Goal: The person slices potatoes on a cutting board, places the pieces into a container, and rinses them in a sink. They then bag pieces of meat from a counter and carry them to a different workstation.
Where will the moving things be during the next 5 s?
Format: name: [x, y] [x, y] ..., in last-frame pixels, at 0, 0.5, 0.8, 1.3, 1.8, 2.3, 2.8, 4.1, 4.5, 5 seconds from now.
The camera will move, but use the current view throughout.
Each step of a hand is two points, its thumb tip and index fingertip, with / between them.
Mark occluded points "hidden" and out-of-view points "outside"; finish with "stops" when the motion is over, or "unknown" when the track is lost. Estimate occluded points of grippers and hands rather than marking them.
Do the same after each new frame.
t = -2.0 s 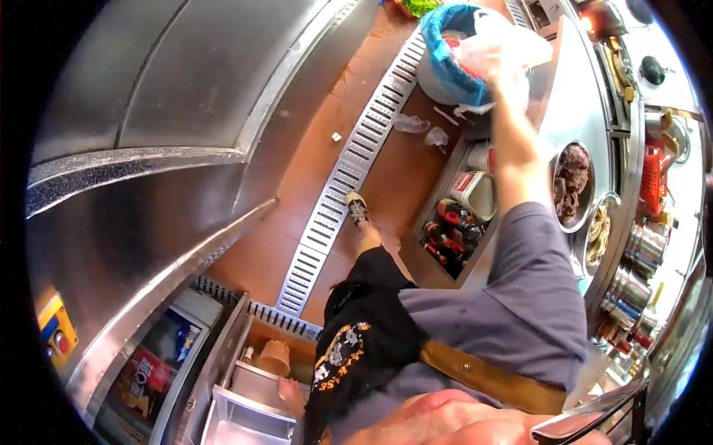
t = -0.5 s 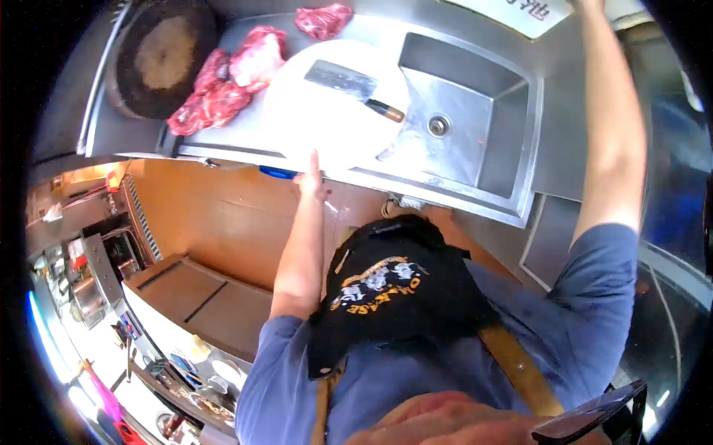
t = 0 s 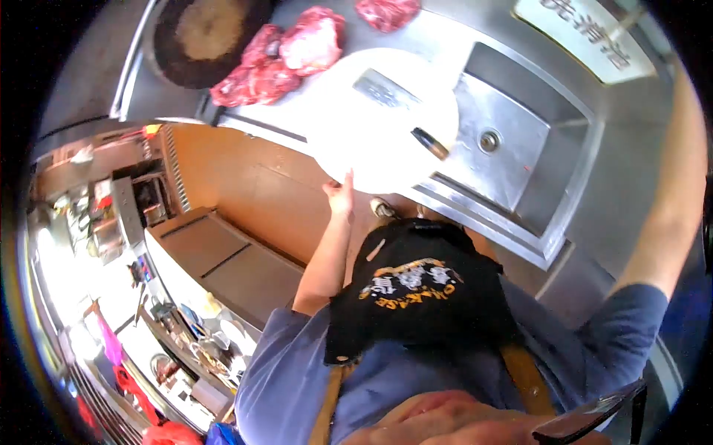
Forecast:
left hand: [352, 171]/[334, 180] [434, 112]/[433, 106] [524, 110]/[534, 119] [505, 119]/[511, 122] [370, 153]/[372, 147] [390, 345]/[392, 343] [380, 351]/[383, 348] [284, 438]/[284, 437] outside outside

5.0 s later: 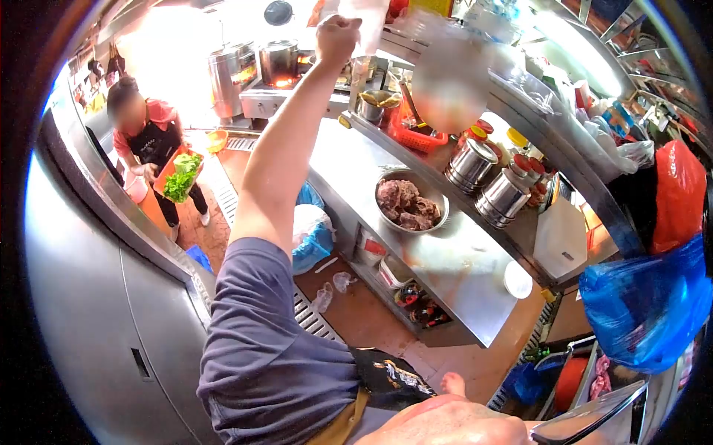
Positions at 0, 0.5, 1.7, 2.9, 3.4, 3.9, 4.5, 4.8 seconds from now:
clear plastic bag: [362, 20] [360, 35] [495, 400] [426, 358] [416, 336] [440, 357] [437, 387] [436, 391]
left hand: [362, 24]/[350, 28] [361, 67]/[364, 65] [503, 380]/[498, 383] [436, 337]/[445, 307] [429, 357]/[422, 359] [400, 311]/[395, 307] [445, 362]/[447, 357] [452, 382]/[450, 376]
right hand: [445, 376]/[444, 375] [434, 336]/[434, 332] [479, 437]/[482, 432] [441, 358]/[444, 358] [427, 358]/[425, 359] [481, 393]/[476, 400] [463, 394]/[470, 389] [438, 421]/[442, 417]

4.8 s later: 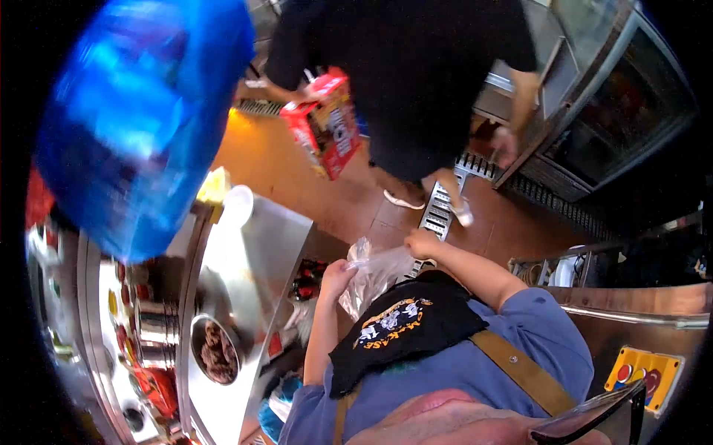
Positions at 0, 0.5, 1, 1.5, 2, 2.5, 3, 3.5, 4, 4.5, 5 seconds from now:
clear plastic bag: [373, 276] [402, 199] [357, 141] [324, 89] [309, 67] [319, 26] [324, 28] [326, 31] [332, 31] [332, 40] [328, 34]
left hand: [354, 270]/[350, 270] [371, 195]/[366, 198] [325, 143]/[329, 146] [306, 92]/[307, 95] [296, 68]/[297, 71] [307, 25]/[308, 27] [307, 28]/[307, 30] [308, 30]/[310, 31] [314, 30]/[316, 31] [313, 38]/[315, 39] [311, 33]/[312, 34]
right hand: [412, 251]/[407, 245] [439, 184]/[436, 175] [428, 130]/[429, 131] [377, 54]/[375, 47] [361, 41]/[349, 31] [362, 38]/[349, 29] [346, 40]/[351, 31] [350, 38]/[353, 34] [356, 40]/[361, 38] [354, 44]/[354, 42] [359, 43]/[366, 48]

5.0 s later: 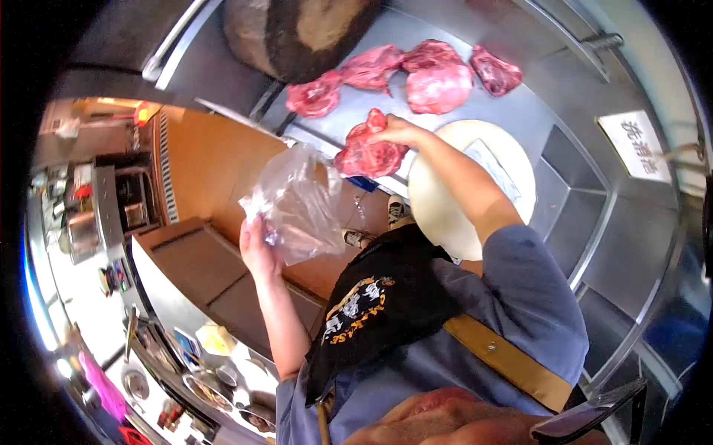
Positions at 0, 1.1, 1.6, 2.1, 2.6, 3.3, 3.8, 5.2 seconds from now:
clear plastic bag: [299, 204] [293, 194] [292, 192] [372, 143] [352, 158] [346, 155] [347, 130] [335, 139]
large marbled red meat piece: [370, 150] [348, 139] [360, 121] [379, 131] [341, 148] [341, 148] [335, 165] hidden
small red meat piece: [314, 96] [314, 96] [314, 96] [314, 96] [314, 96] [304, 115] [350, 135] hidden
dark red meat piece: [496, 71] [496, 71] [496, 71] [496, 71] [496, 71] [496, 71] [496, 71] [352, 135]
left hand: [257, 217]/[260, 210] [257, 207]/[260, 198] [254, 191]/[260, 179] [320, 121]/[331, 116] [330, 180]/[334, 177] [315, 182]/[321, 182] [289, 146]/[304, 140] [292, 117]/[289, 97]
right hand: [369, 141]/[383, 125] [361, 114]/[358, 121] [398, 108]/[389, 104] [419, 123]/[413, 114] [323, 72]/[326, 64] [311, 128]/[311, 108] [359, 152]/[357, 132] [357, 132]/[365, 119]

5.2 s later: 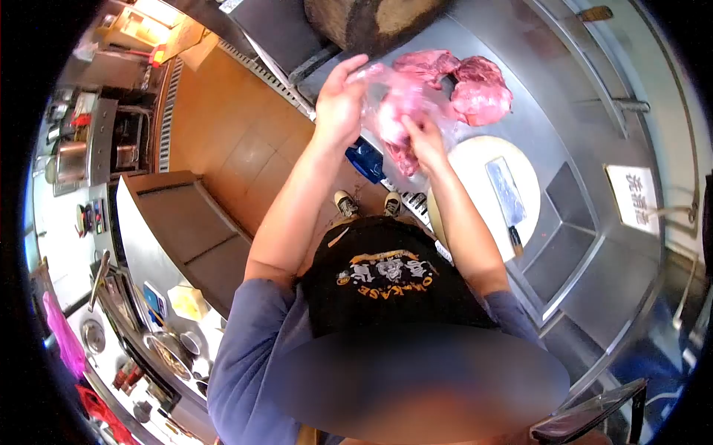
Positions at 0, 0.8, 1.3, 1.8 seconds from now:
clear plastic bag: [401, 117] [374, 127] [410, 134] [407, 123]
large marbled red meat piece: hidden [396, 139] [415, 144] [412, 135]
dark red meat piece: [399, 120] [427, 118] hidden hidden
left hand: [367, 83]/[366, 64] [299, 134]/[297, 134] [417, 122]/[427, 76] [400, 80]/[408, 84]
right hand: [408, 119]/[412, 110] [441, 131]/[445, 135] [448, 106]/[450, 101] [424, 92]/[425, 78]

